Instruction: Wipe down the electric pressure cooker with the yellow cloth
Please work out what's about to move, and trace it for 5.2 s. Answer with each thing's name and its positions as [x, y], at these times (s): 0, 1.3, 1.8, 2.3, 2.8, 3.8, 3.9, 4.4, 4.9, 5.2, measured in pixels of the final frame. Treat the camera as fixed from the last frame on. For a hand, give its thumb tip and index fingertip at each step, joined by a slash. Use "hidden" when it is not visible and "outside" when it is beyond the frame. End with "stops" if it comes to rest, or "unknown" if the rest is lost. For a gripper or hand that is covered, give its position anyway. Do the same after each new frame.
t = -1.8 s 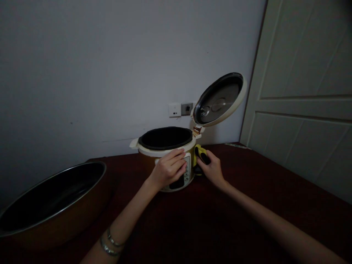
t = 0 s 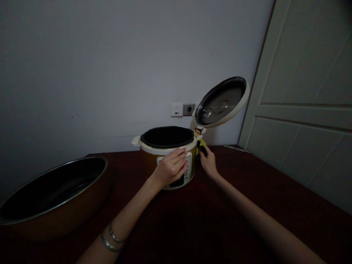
yellow cloth with black trim: [201, 149] [198, 154] [196, 157] [194, 179] [194, 172] [180, 215] [182, 204] [198, 149] [188, 156] [170, 158]
left hand: [187, 164]/[190, 162] [187, 165]/[190, 162] [187, 165]/[190, 163] [187, 165]/[190, 163] [187, 165]/[191, 163] [174, 209]/[175, 209] [173, 198]/[175, 197] [193, 160]/[198, 160] [177, 167]/[187, 162] [158, 172]/[170, 163]
right hand: [200, 150]/[197, 146] [196, 159]/[192, 157] [194, 166]/[191, 161] [194, 184]/[191, 181] [194, 179]/[191, 177] [185, 227]/[178, 209] [189, 219]/[181, 203] [192, 205]/[188, 208] [192, 214]/[187, 211] [192, 215]/[187, 213]

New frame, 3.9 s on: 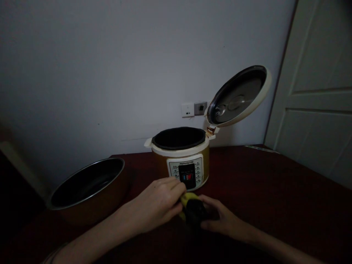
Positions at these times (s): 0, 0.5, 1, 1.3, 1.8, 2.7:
yellow cloth with black trim: [192, 208] [208, 151] [197, 158] [178, 160] [171, 164] [177, 202]
left hand: [181, 201]/[183, 200] [203, 162]/[208, 162] [186, 169]/[196, 165] [167, 174]/[178, 165] [163, 176]/[165, 158] [163, 208]/[178, 199]
right hand: [200, 224]/[192, 206] [204, 211]/[200, 213] [204, 219]/[199, 216] [204, 221]/[199, 218] [203, 224]/[199, 220] [202, 227]/[197, 224]

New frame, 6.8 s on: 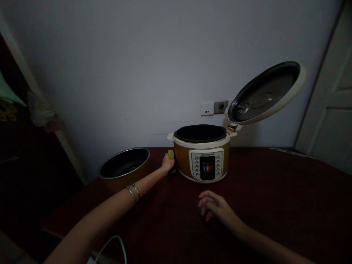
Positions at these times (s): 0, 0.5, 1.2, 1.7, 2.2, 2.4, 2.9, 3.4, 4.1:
yellow cloth with black trim: hidden [173, 153] [180, 168] [178, 147] [184, 173] [175, 168] [160, 137] [173, 129] [170, 134]
right hand: [202, 204]/[199, 199] [202, 210]/[197, 203] [202, 210]/[198, 205] [203, 210]/[198, 206] [203, 211]/[198, 206] [204, 212]/[198, 207] [205, 219]/[198, 214] [202, 217]/[199, 213] [205, 220]/[197, 211]

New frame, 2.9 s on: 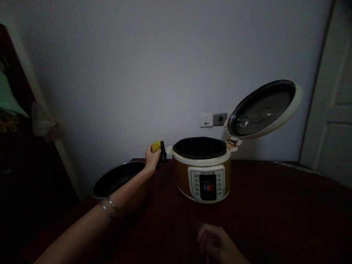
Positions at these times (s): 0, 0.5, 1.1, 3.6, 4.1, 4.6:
yellow cloth with black trim: [159, 151] [173, 143] [169, 149] [145, 133] stops
left hand: [160, 150]/[158, 147] [170, 147]/[173, 143] [167, 152]/[170, 150] [145, 133]/[141, 132] stops

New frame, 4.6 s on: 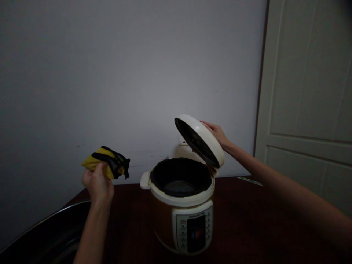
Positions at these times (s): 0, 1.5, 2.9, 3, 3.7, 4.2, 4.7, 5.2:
yellow cloth with black trim: [108, 163] [116, 163] [152, 159] [158, 155] [223, 157] [215, 161] [227, 164] [223, 172]
left hand: [108, 161]/[101, 160] [116, 161]/[110, 158] [153, 157]/[146, 151] [160, 156]/[152, 149] [164, 161]/[158, 156] [167, 163]/[158, 153] [168, 163]/[160, 155] [168, 163]/[162, 155]

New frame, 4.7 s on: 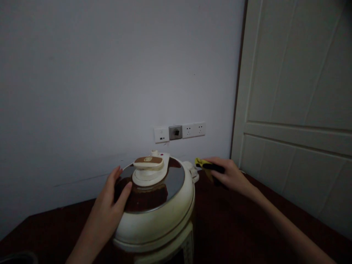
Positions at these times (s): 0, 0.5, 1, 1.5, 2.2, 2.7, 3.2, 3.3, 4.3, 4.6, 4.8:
yellow cloth with black trim: [208, 167] [203, 175] [209, 182] [206, 203] [205, 188] [203, 164] [170, 150] [171, 154] [176, 168] [175, 159] [174, 167]
left hand: [129, 182]/[121, 168] [129, 182]/[124, 168] [129, 183]/[125, 169] [129, 183]/[127, 169] [128, 183]/[126, 170] [123, 181]/[122, 170] [108, 176]/[116, 173] [107, 176]/[118, 175] [106, 177]/[115, 175] stops
right hand: [210, 170]/[199, 162] [202, 172]/[196, 164] [210, 190]/[201, 177] [203, 198]/[197, 194] [201, 184]/[197, 178] [201, 163]/[194, 155] [165, 152]/[167, 157] [167, 156]/[169, 161] [175, 172]/[169, 172] [172, 160]/[172, 164] [173, 170]/[169, 172]

